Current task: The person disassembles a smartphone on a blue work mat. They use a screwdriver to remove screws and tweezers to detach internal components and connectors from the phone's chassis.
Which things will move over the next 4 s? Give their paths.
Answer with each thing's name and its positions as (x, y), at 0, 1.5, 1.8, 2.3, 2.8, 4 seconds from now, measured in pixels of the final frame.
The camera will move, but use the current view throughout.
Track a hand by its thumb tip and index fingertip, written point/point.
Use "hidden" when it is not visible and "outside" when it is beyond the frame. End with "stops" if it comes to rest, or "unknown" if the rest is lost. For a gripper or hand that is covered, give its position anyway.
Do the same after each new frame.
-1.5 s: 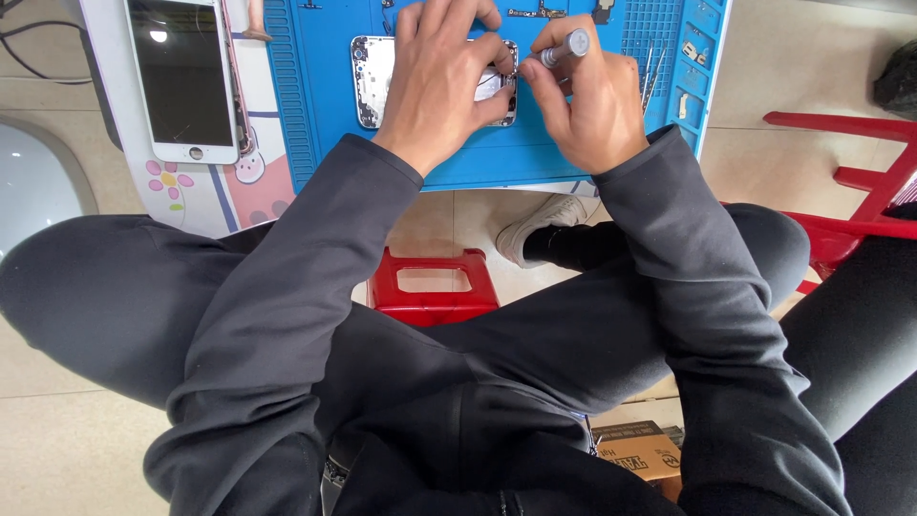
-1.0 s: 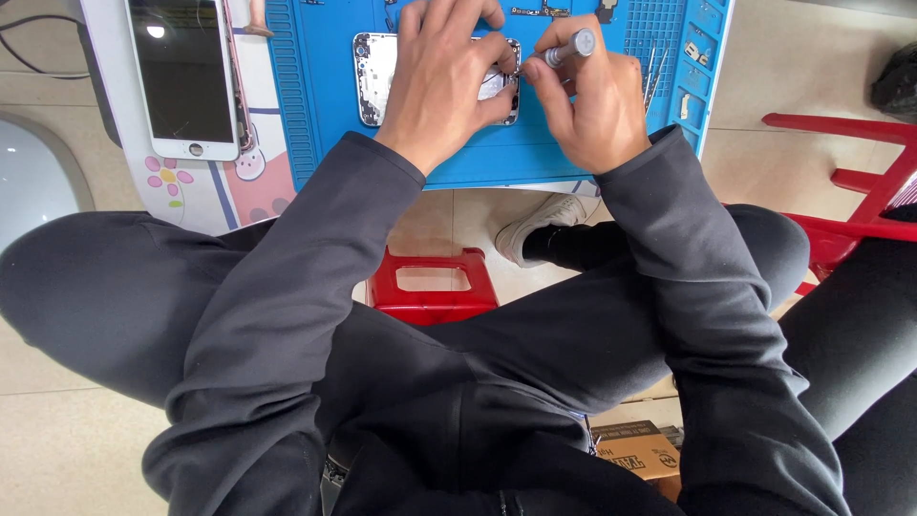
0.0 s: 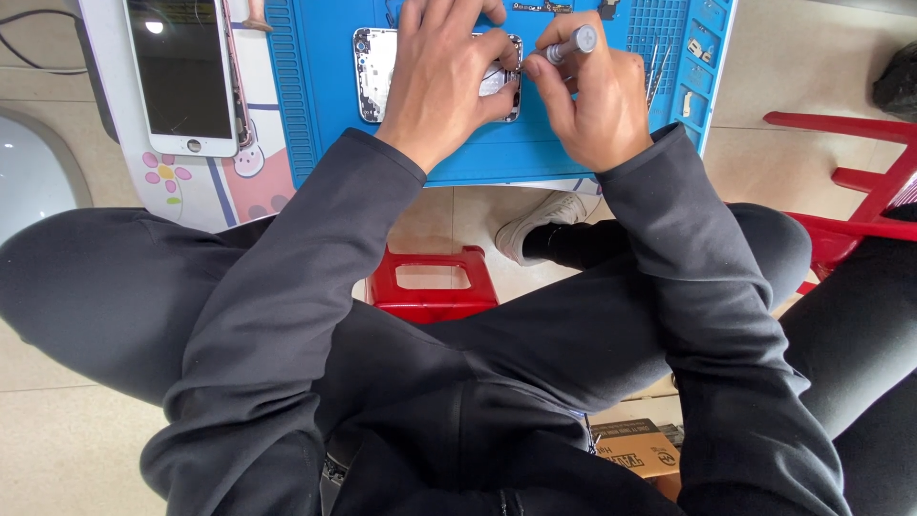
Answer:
right hand: (531, 63)/(544, 48) (515, 31)/(523, 38) (527, 24)/(519, 25) (516, 32)/(518, 16) (526, 24)/(519, 26) (531, 21)/(521, 16)

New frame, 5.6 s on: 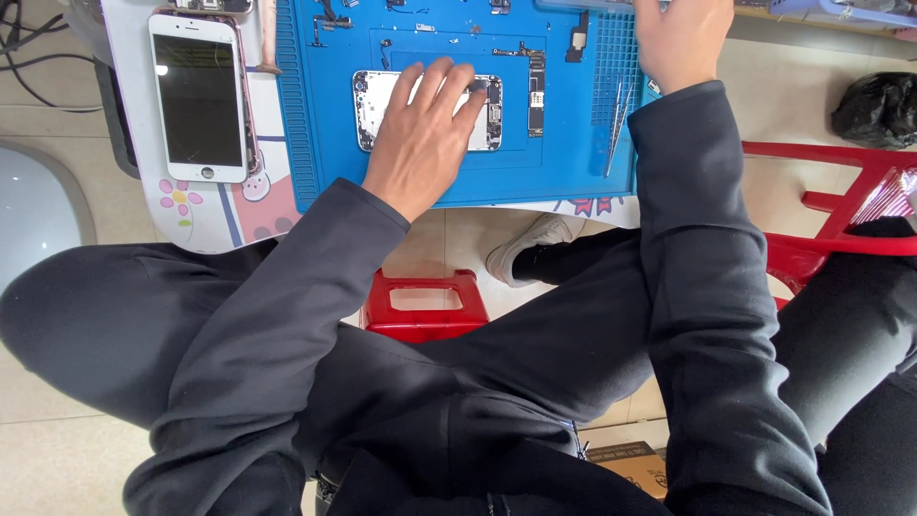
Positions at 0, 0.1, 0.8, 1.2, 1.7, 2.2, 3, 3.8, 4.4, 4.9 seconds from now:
curved metal tweezers: (618, 126) (618, 126) (616, 113) (609, 134) (542, 179) (531, 172) (505, 186) (564, 145) (614, 149) (585, 164)
left hand: (460, 118)/(476, 90) (469, 118)/(472, 87) (462, 111)/(470, 95) (459, 135)/(456, 104) (446, 131)/(456, 104) (450, 122)/(463, 95) (451, 127)/(462, 109) (493, 133)/(487, 137) (508, 135)/(501, 130) (511, 130)/(509, 124)

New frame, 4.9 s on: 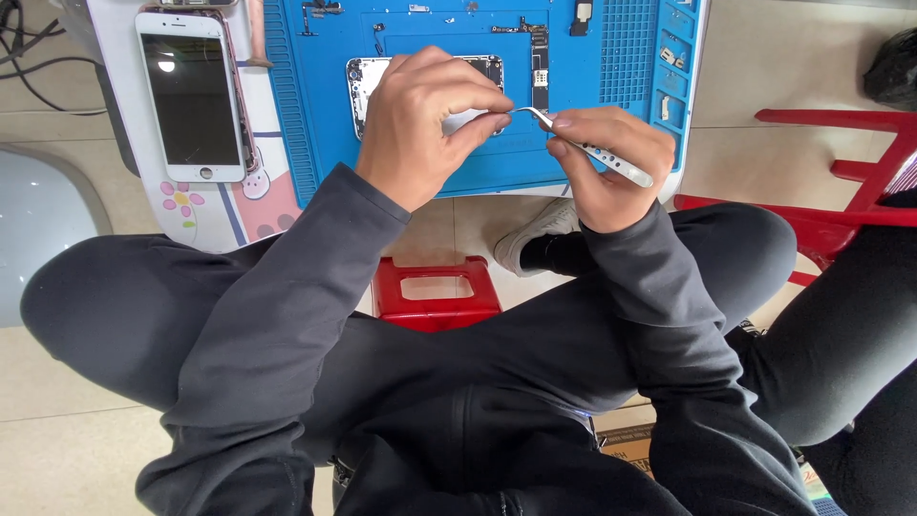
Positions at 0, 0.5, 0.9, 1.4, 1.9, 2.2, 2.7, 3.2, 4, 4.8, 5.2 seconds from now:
curved metal tweezers: (590, 148) (589, 148) (584, 122) (564, 109) (558, 112) (557, 113) (560, 113) (560, 112) (561, 114) (650, 124) (626, 119)
left hand: (511, 114)/(508, 109) (513, 115)/(510, 108) (494, 125)/(494, 98) (475, 138)/(481, 98) (474, 135)/(483, 96) (474, 136)/(482, 97) (476, 135)/(491, 97) (476, 133)/(492, 99) (475, 132)/(492, 99) (478, 135)/(481, 85) (478, 135)/(484, 80)
right hand: (551, 132)/(555, 126) (548, 133)/(551, 129) (550, 114)/(548, 107) (528, 105)/(522, 106) (526, 107)/(519, 108) (526, 104)/(519, 112) (525, 111)/(521, 105) (524, 110)/(520, 103) (525, 115)/(525, 103) (638, 118)/(634, 96) (650, 126)/(625, 106)

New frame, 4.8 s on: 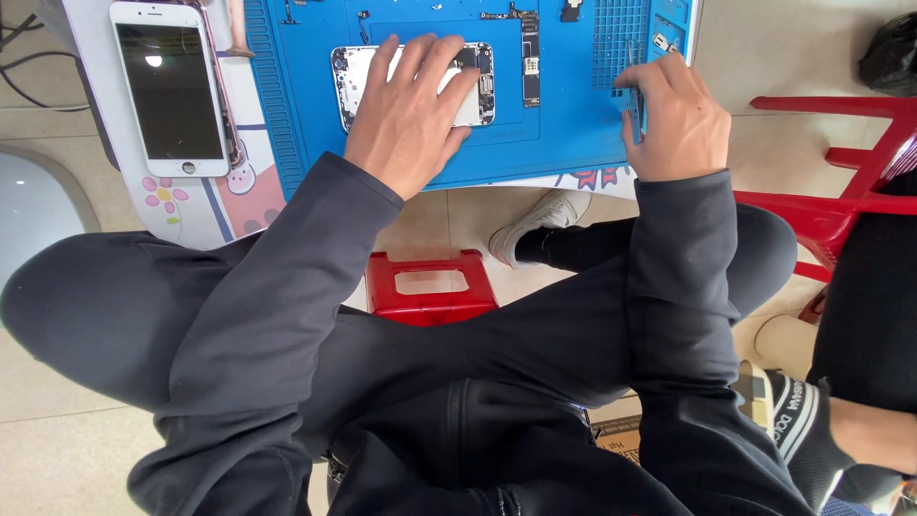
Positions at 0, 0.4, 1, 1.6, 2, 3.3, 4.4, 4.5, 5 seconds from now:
silver precision screwdriver: hidden hidden hidden outside (563, 78) (532, 80) (498, 85) stops
curved metal tweezers: (640, 112) (617, 107) (617, 98) stops

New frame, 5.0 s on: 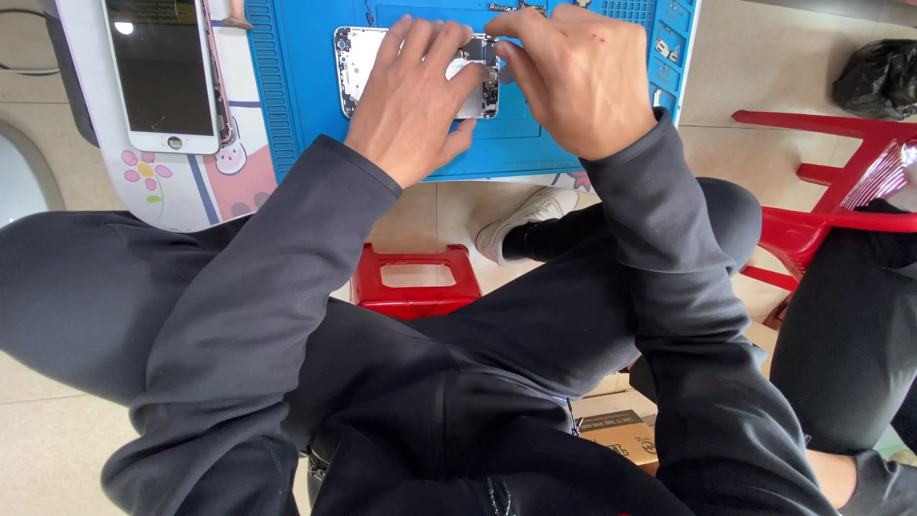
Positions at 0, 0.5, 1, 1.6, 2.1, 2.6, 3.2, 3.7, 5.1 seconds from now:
curved metal tweezers: (636, 94) (636, 94) (636, 94) (636, 94) (636, 94) (645, 107) (672, 121) (661, 102) (641, 99)
open phone chassis: (417, 73) (417, 73) (417, 73) (417, 73) (417, 73) (421, 76) (424, 92) stops
left hand: (470, 117)/(472, 72) (470, 116)/(476, 75) (472, 112)/(487, 84) (470, 114)/(484, 83) (478, 116)/(478, 46) (478, 117)/(480, 51) (483, 133)/(485, 70) stops
right hand: (501, 38)/(498, 27) (505, 32)/(507, 13) outside/(613, 4) outside (652, 7)/(661, 13) (626, 97)/(634, 86) (645, 107)/(647, 97) (626, 90)/(623, 94) (607, 85)/(607, 89)

